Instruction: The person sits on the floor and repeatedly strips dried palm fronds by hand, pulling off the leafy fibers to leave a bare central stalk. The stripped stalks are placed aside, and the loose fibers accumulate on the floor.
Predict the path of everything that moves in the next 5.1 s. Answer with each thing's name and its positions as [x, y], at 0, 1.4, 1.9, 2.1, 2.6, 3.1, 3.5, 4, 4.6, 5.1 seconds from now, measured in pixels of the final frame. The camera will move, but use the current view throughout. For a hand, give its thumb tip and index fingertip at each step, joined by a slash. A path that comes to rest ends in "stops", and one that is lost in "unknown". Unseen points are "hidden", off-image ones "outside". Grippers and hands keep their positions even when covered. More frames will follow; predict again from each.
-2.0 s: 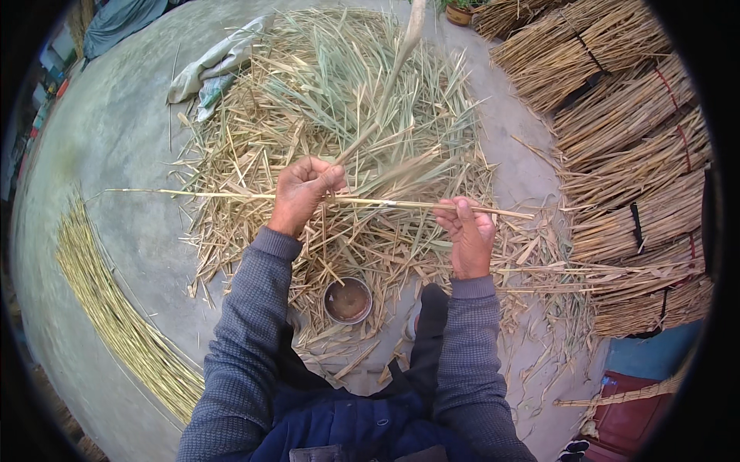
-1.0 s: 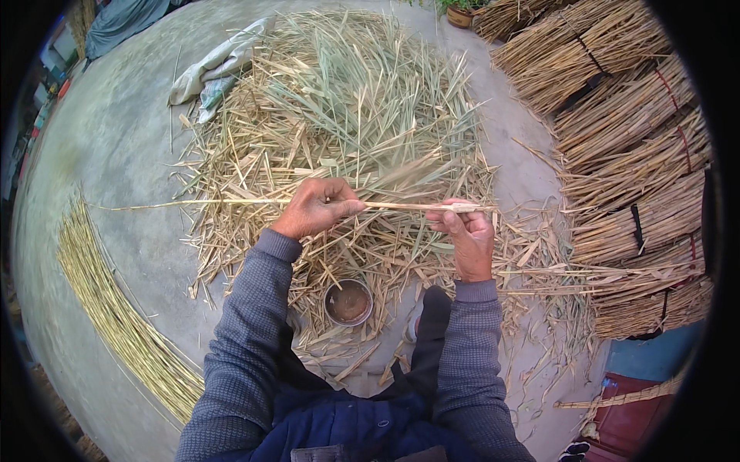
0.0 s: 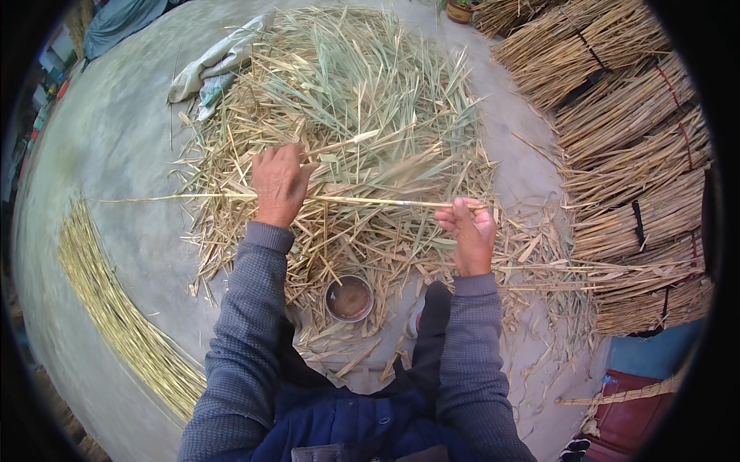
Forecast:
long thin yellow reed stalk: [303, 198] [291, 198] [302, 201] [304, 206] [309, 198] [290, 199] [284, 207] [263, 207] [167, 338] hidden
left hand: [320, 161]/[304, 149] [377, 200]/[367, 197] [415, 216]/[405, 208] [408, 213]/[402, 209] [402, 213]/[397, 207] [364, 177]/[352, 166] [387, 208]/[382, 198] [368, 217]/[361, 210] [237, 376]/[232, 373] [196, 427]/[194, 419]
right hand: [458, 198]/[455, 200] [428, 213]/[433, 204] [459, 204]/[440, 203] [456, 205]/[437, 202] [445, 208]/[428, 207] [438, 205]/[421, 208] [436, 199]/[421, 208] [431, 196]/[418, 204] [424, 188]/[422, 185] [470, 214]/[473, 204]

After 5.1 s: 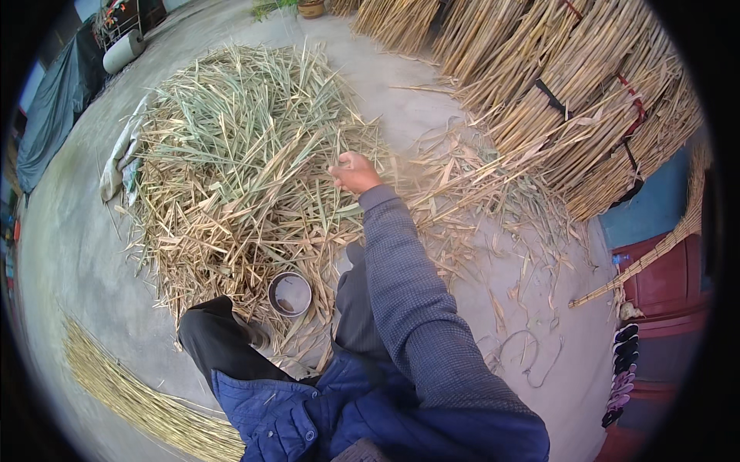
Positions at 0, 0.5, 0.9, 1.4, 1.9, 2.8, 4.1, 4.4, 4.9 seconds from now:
long thin reed stalk with dry leaves: hidden [487, 176] [487, 176] [487, 176] [484, 174] [449, 139] [204, 186] [177, 197] [189, 186]
left hand: outside/[225, 461] [211, 426]/[212, 419] [212, 420]/[209, 414] [217, 416]/[214, 412] [219, 410]/[216, 406] [212, 397]/[207, 393] [140, 255]/[129, 255] [211, 229]/[206, 215] [215, 221]/[210, 214]
right hand: [332, 170]/[339, 161] [452, 193]/[457, 189] [479, 198]/[486, 204] [461, 184]/[470, 186] [486, 175]/[481, 181] [463, 124]/[455, 131] [292, 126]/[300, 128] [244, 174]/[250, 173] [244, 177]/[249, 178]

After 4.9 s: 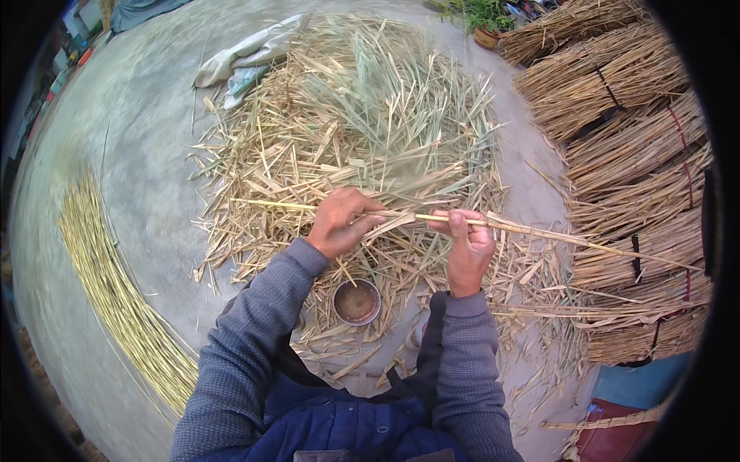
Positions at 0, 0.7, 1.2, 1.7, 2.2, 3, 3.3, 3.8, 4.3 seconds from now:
long thin reed stalk with dry leaves: [468, 222] [464, 215] [462, 215] [458, 214] [462, 219] [441, 217] [433, 218] [435, 218] [426, 213]
left hand: [380, 222]/[377, 211] [297, 177]/[295, 166] [336, 197]/[332, 196] [341, 206]/[336, 204] [364, 219]/[356, 202] [367, 214]/[361, 211] [315, 167]/[314, 170] [328, 193]/[312, 188] [337, 213]/[331, 198]
right hand: [457, 213]/[452, 211] [454, 204]/[447, 204] [447, 202]/[440, 208] [443, 205]/[441, 204] [413, 209]/[406, 206] [444, 207]/[436, 211] [450, 211]/[444, 215] [436, 208]/[432, 215] [464, 206]/[456, 208]

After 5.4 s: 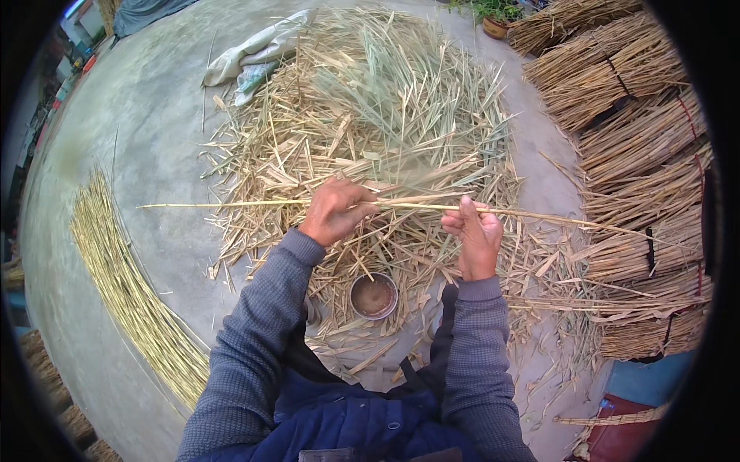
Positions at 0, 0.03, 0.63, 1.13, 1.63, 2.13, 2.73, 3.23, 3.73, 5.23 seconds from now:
long thin reed stalk with dry leaves: [410, 206] [410, 206] [432, 210] [434, 203] [428, 210] [429, 210] [420, 200] [439, 205] [422, 206] [420, 206]
left hand: [375, 211]/[369, 201] [375, 211]/[370, 202] [305, 155]/[300, 150] [336, 199]/[327, 194] [404, 210]/[399, 206] [366, 188]/[361, 186] [381, 194]/[378, 191] [397, 206]/[397, 195] [396, 218]/[394, 201] [387, 209]/[381, 202]
right hand: [468, 197]/[462, 204] [467, 197]/[462, 204] [481, 203]/[477, 207] [488, 199]/[481, 202] [442, 204]/[436, 206] [464, 203]/[458, 206] [480, 198]/[468, 206] [459, 199]/[451, 205] [457, 201]/[451, 201] [465, 204]/[462, 201]

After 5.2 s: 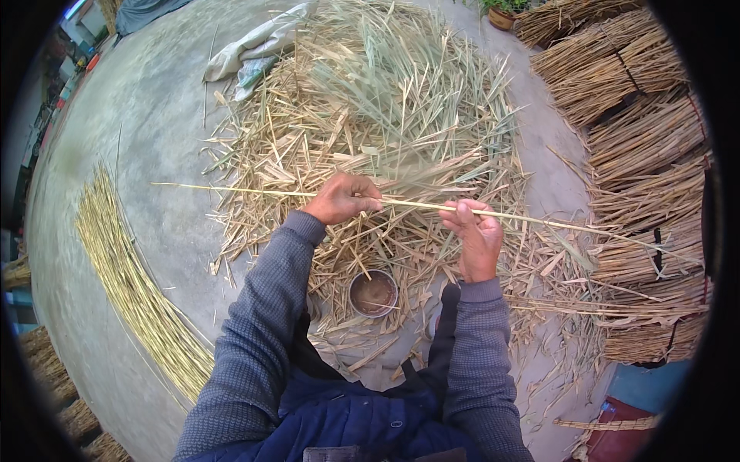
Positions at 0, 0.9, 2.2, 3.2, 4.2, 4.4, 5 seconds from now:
long thin reed stalk with dry leaves: [416, 204] [417, 192] [416, 200] [411, 198] [407, 200] [399, 202] [396, 202]
left hand: [382, 207]/[376, 199] [355, 187]/[347, 181] [366, 176]/[356, 157] [386, 201]/[377, 194] [355, 163]/[342, 148] [410, 208]/[402, 198] [417, 213]/[410, 205]
right hand: [463, 203]/[461, 200] [481, 202]/[478, 199] [461, 203]/[459, 201] [452, 199]/[447, 197] [456, 201]/[454, 201] [444, 201]/[439, 202] [462, 207]/[458, 204]

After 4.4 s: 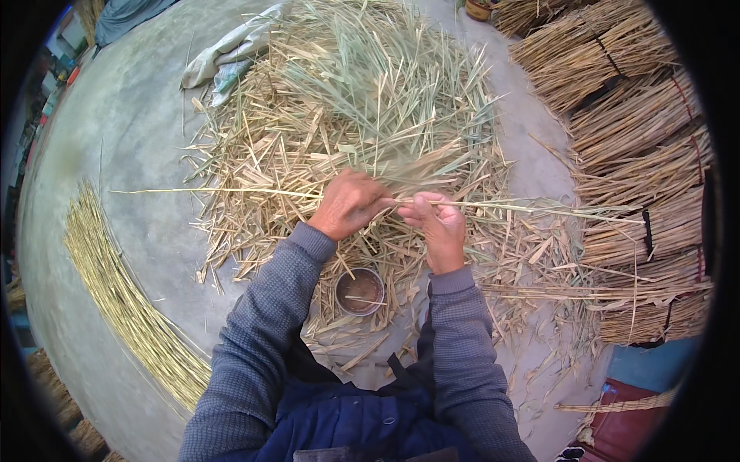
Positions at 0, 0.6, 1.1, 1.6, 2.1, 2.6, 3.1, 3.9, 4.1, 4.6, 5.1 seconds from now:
long thin reed stalk with dry leaves: [376, 199] [374, 199] [369, 197] [370, 191] [365, 195] [346, 190] [345, 201] [347, 200] [342, 206] [210, 225] [152, 366]
left hand: [388, 204]/[379, 195] [395, 209]/[388, 201] [335, 164]/[323, 155] [376, 197]/[369, 192] [333, 152]/[325, 147] [362, 194]/[354, 190] [402, 206]/[397, 202] [374, 204]/[367, 199] [378, 211]/[372, 203] [302, 236]/[297, 235] [187, 398]/[186, 398]
right hand: [422, 196]/[418, 196] [441, 200]/[437, 198] [443, 199]/[439, 199] [447, 200]/[445, 195] [451, 201]/[451, 198] [456, 196]/[448, 195] [444, 200]/[428, 196] [427, 201]/[427, 198] [423, 205]/[427, 200] [452, 170]/[462, 155] [462, 189]/[468, 172]

